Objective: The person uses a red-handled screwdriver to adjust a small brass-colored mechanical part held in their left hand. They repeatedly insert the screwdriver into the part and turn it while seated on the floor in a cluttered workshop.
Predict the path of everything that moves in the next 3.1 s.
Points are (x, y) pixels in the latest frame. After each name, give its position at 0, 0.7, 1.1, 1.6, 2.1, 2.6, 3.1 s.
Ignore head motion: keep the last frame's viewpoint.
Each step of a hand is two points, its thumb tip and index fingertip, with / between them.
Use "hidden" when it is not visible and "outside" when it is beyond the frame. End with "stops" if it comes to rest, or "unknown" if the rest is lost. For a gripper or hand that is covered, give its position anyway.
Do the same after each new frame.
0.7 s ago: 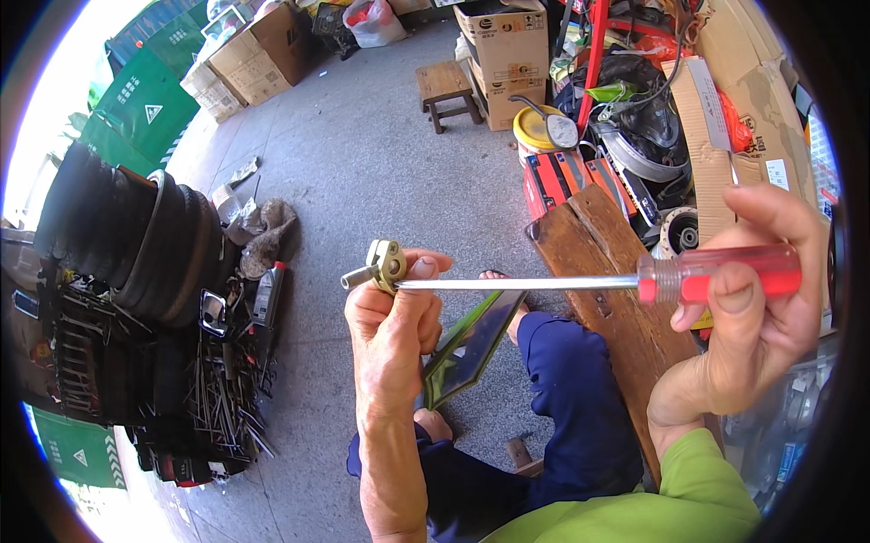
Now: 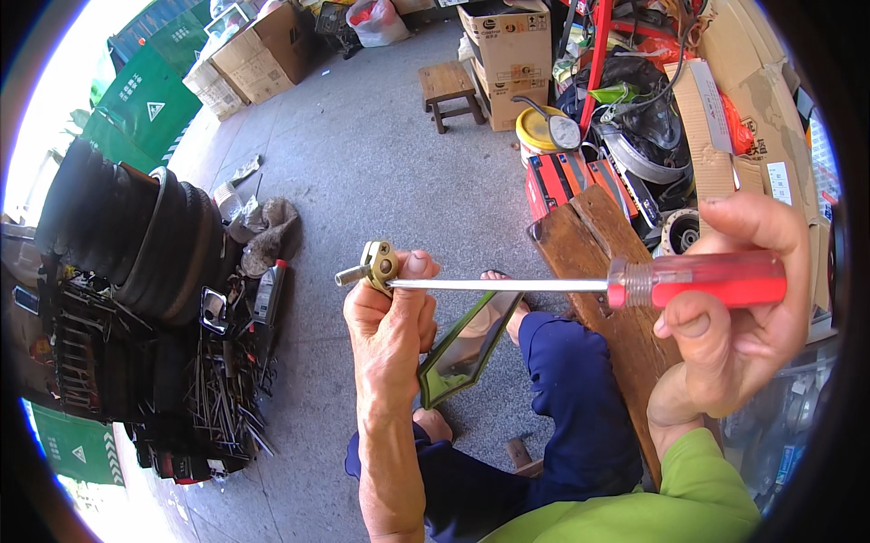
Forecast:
red-handled screwdriver: (625, 284) (619, 307) (620, 301) (623, 295) (667, 297) (568, 297) (485, 315)
green rear-view mirror with brass-colored mount: (457, 348) (458, 352) (459, 352) (460, 352) (462, 348) (416, 326) (410, 322)
left hand: (416, 256)/(434, 273) (419, 251)/(434, 282) (419, 252)/(436, 284) (421, 254)/(437, 287) (420, 247)/(431, 275) (365, 252)/(382, 259) (455, 305)/(457, 288)
right hand: (675, 290)/(715, 197) (637, 365)/(717, 259) (630, 371)/(712, 264) (647, 371)/(727, 189) (757, 346)/(805, 187) (522, 247)/(502, 225) (437, 330)/(433, 323)

